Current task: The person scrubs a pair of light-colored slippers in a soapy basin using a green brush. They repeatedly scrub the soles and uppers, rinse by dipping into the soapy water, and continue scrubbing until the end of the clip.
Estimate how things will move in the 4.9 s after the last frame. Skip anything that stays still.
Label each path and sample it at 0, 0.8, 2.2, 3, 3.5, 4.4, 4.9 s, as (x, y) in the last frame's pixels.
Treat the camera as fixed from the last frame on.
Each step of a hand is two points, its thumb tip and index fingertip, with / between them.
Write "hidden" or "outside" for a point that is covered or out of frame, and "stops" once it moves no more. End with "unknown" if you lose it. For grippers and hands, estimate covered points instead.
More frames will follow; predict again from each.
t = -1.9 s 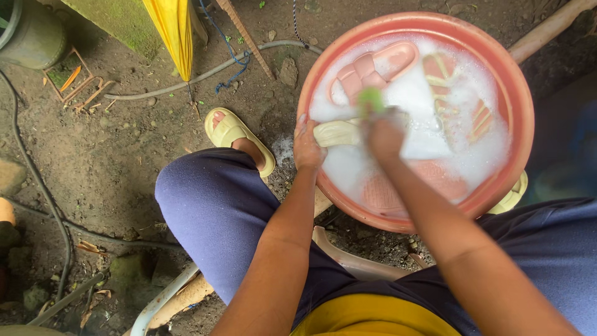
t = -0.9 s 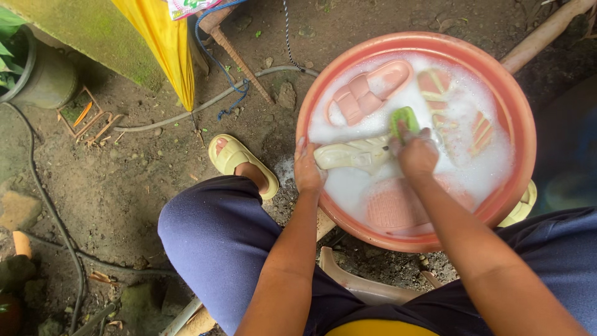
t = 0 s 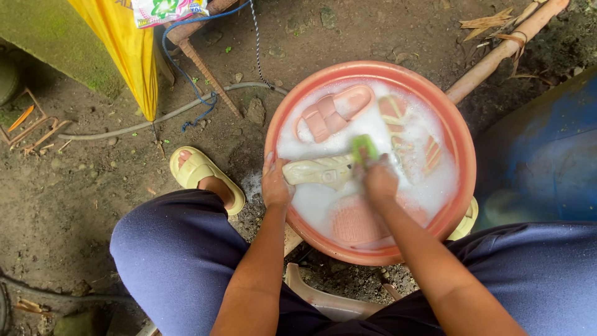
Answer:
green scrub brush: (365, 149) (303, 159) (378, 160) (335, 150) (338, 157) (365, 152) (362, 157)
left hand: (288, 179)/(289, 165) (297, 170)/(288, 163) (289, 177)/(291, 158) (289, 150)/(289, 156) (286, 154)/(287, 157) (303, 155)/(300, 163) (314, 142)/(315, 141)
right hand: (351, 162)/(357, 143) (304, 181)/(306, 164) (369, 153)/(377, 154) (331, 162)/(333, 153) (336, 170)/(341, 158) (354, 160)/(363, 156) (350, 166)/(358, 154)

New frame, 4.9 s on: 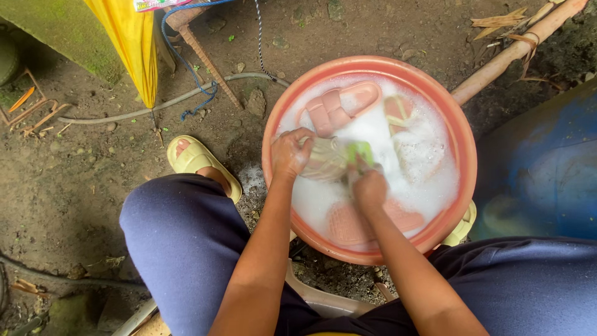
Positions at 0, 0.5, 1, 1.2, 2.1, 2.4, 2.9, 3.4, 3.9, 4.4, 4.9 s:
green scrub brush: (360, 156) (370, 159) (336, 154) (353, 156) (350, 157) (326, 158) (322, 159) (385, 155) (320, 139) (340, 144) (369, 187)
cream slipper: (331, 161) (333, 159) (319, 162) (329, 160) (328, 158) (348, 161) (348, 156) (340, 160) (345, 157) (322, 153) (338, 154)
left hand: (311, 138)/(313, 137) (315, 138)/(318, 136) (318, 135)/(313, 137) (309, 138)/(304, 140) (308, 139)/(306, 146) (310, 140)/(307, 145) (308, 139)/(308, 146) (304, 141)/(303, 150) (286, 117)/(295, 142) (301, 121)/(299, 135) (318, 121)/(309, 130)
right hand: (348, 164)/(356, 152) (367, 167)/(373, 156) (326, 166)/(356, 148) (345, 161)/(368, 144) (339, 167)/(364, 152) (319, 171)/(346, 150) (316, 174)/(343, 150) (376, 160)/(402, 146) (318, 153)/(345, 130) (329, 157)/(354, 135) (372, 168)/(374, 179)

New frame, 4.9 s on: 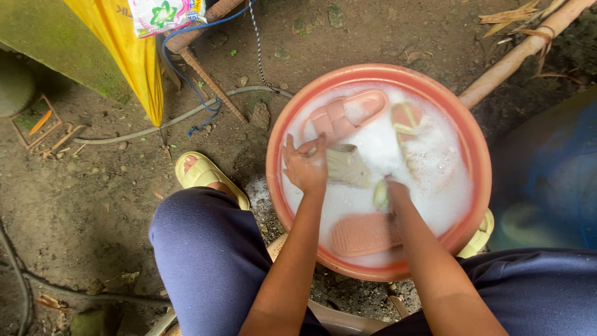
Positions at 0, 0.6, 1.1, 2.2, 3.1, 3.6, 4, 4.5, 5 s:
green scrub brush: (382, 194) (379, 172) (379, 167) (349, 151) (371, 166) (375, 167) (361, 158) (369, 153) (352, 146)
cream slipper: (345, 166) (346, 165) (351, 167) (332, 162) (339, 166) (340, 165) (334, 164) (341, 163) (332, 160)
left hand: (324, 133)/(315, 143) (331, 141)/(318, 143) (340, 147)/(328, 148) (325, 142)/(315, 150) (323, 143)/(315, 148) (322, 143)/(314, 148) (317, 143)/(310, 149) (330, 141)/(319, 144) (321, 140)/(313, 145)
right hand: (384, 174)/(386, 186) (364, 164)/(388, 154) (365, 163)/(392, 153) (336, 160)/(365, 141) (356, 168)/(383, 152) (359, 164)/(388, 153) (352, 168)/(377, 152) (360, 162)/(380, 158) (345, 160)/(372, 145)

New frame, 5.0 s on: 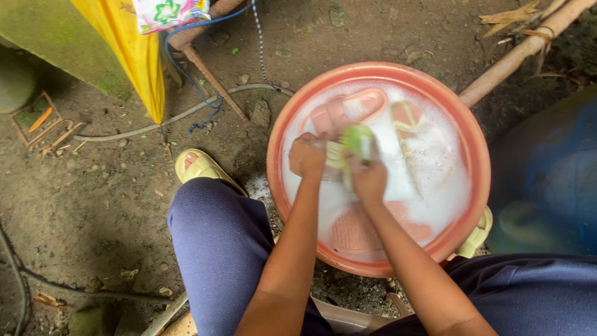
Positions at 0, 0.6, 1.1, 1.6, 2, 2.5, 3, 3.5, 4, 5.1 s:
green scrub brush: (356, 144) (383, 155) (390, 160) (333, 154) (320, 165) (316, 165) (317, 166) (326, 162) (358, 157) (314, 175)
cream slipper: (336, 158) (345, 165) (344, 168) (324, 168) (351, 168) (351, 168) (354, 171) (316, 173) (332, 173) (350, 173)
left hand: (325, 137)/(317, 142) (323, 142)/(316, 149) (316, 147)/(310, 156) (311, 149)/(297, 154) (303, 155)/(305, 157) (304, 160)/(304, 156) (303, 152)/(303, 157) (309, 156)/(301, 164) (308, 157)/(299, 163) (300, 160)/(303, 159)
right hand: (349, 157)/(376, 144) (371, 158)/(395, 151) (378, 165)/(403, 152) (327, 164)/(351, 146) (318, 176)/(341, 154) (313, 177)/(336, 152) (316, 177)/(339, 152) (320, 176)/(342, 148) (347, 169)/(370, 150) (314, 185)/(336, 161)

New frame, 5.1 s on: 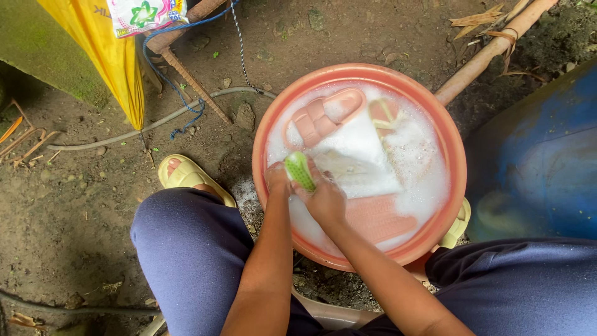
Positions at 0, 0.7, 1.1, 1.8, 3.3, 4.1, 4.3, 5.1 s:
green scrub brush: (299, 172) (371, 165) (353, 162) (358, 168) (345, 183) (339, 193) (325, 169) (328, 169)
cream slipper: (334, 170) (323, 173) (319, 172) (319, 152) (323, 163) (329, 165) (326, 155) (327, 155)
left hand: (285, 159)/(288, 159) (290, 159)/(283, 164) (286, 157)/(280, 163) (307, 126)/(292, 126) (320, 139)/(310, 141) (318, 140)/(315, 145) (322, 139)/(318, 145) (322, 143)/(318, 147)
right hand: (299, 182)/(319, 158) (355, 169)/(380, 153) (345, 171)/(367, 153) (349, 178)/(366, 169) (338, 193)/(350, 170) (333, 179)/(337, 179) (326, 172)/(337, 180) (335, 168)/(341, 175)

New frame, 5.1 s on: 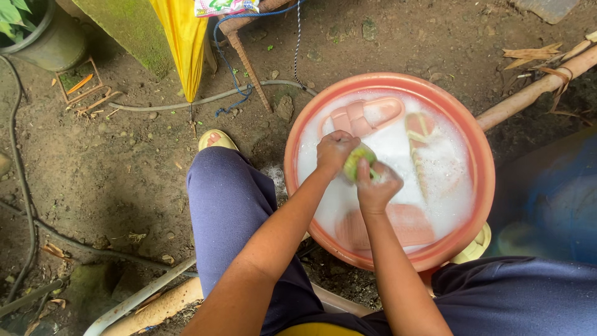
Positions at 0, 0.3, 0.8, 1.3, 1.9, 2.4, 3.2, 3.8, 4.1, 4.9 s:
green scrub brush: (359, 163) (372, 179) (369, 167) (358, 162) (384, 172) (336, 139) (364, 150) (378, 201) (341, 141) (351, 143)
cream slipper: (360, 151) (357, 163) (351, 164) (343, 161) (343, 157) (323, 147) (338, 152) (341, 155) (322, 147) (329, 151)
left hand: (358, 139)/(353, 143) (355, 141)/(350, 143) (348, 142)/(345, 143) (345, 139)/(341, 141) (332, 132)/(329, 135) (315, 127)/(320, 127) (330, 127)/(327, 133) (324, 127)/(322, 132) (321, 126)/(317, 130) (324, 130)/(320, 134)
right hand: (366, 163)/(370, 172) (375, 160)/(379, 170) (373, 153)/(380, 164) (366, 157)/(366, 163) (386, 172)/(397, 177) (333, 151)/(347, 149) (354, 154)/(371, 145) (385, 175)/(392, 191) (334, 151)/(364, 135) (342, 149)/(370, 132)

